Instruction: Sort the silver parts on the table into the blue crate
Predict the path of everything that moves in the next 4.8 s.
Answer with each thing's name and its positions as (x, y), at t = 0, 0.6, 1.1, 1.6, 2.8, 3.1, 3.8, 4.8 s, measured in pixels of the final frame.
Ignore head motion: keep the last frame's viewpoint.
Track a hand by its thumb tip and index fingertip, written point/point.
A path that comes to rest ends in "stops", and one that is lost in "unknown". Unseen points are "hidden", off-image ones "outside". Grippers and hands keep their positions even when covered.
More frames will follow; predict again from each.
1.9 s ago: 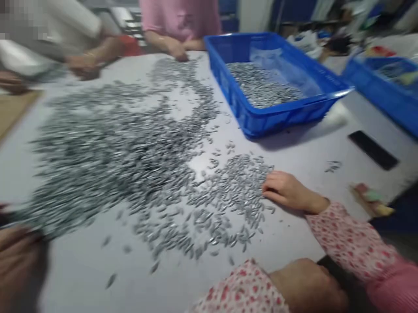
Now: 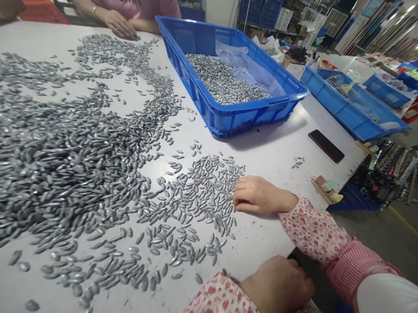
right hand: (235, 207)/(240, 205) (233, 211)/(237, 212) (233, 211)/(238, 209) (224, 215)/(215, 210) (229, 197)/(235, 199) (227, 204)/(230, 204) (227, 197)/(231, 200) (211, 249)/(215, 245)

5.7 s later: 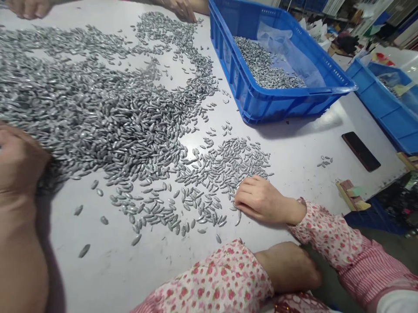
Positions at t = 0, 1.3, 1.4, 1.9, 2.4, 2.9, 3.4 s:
handful of silver parts: (236, 163) (236, 163) (236, 163) (236, 163) (236, 163) (236, 163) (245, 166)
right hand: (236, 205)/(240, 206) (223, 211)/(229, 211) (229, 197)/(233, 198) (238, 193)/(242, 193) (242, 189)/(246, 192) (253, 205)/(252, 195) (250, 187)/(248, 165)

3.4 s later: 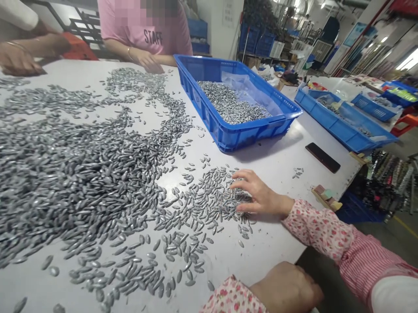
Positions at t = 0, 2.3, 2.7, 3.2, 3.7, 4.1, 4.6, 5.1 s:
handful of silver parts: hidden (187, 225) (187, 225) (187, 225) (192, 223) (187, 227) (199, 217) (189, 224)
left hand: (311, 298)/(307, 299) (317, 304)/(325, 300) (320, 300)/(323, 299) (321, 305)/(323, 299) (324, 305)/(325, 297) (326, 304)/(327, 297) (325, 302)/(326, 295) (327, 303)/(329, 298)

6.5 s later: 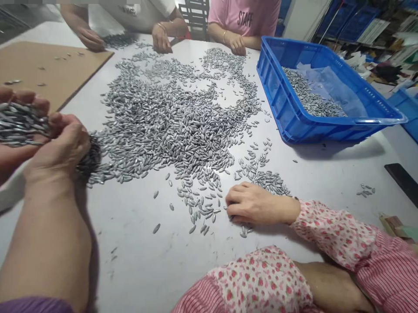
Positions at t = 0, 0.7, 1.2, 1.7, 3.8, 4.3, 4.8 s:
handful of silver parts: (251, 193) (259, 189) (259, 189) (255, 194) (297, 152) hidden hidden
left hand: outside outside outside outside outside/(373, 298) unknown
right hand: (231, 218)/(234, 214) (268, 157)/(266, 148) (256, 163)/(254, 164) (245, 178)/(245, 180) (293, 139)/(288, 144) unknown

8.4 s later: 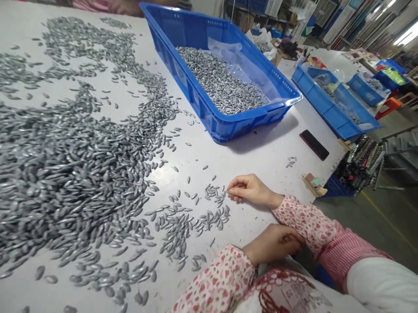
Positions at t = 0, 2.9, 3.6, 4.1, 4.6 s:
handful of silver parts: (196, 222) (187, 218) (192, 213) (195, 223) (203, 213)
right hand: (228, 191)/(228, 192) (186, 218)/(179, 208) (211, 234)/(187, 191) (180, 238)/(183, 225) (203, 219)/(185, 189)

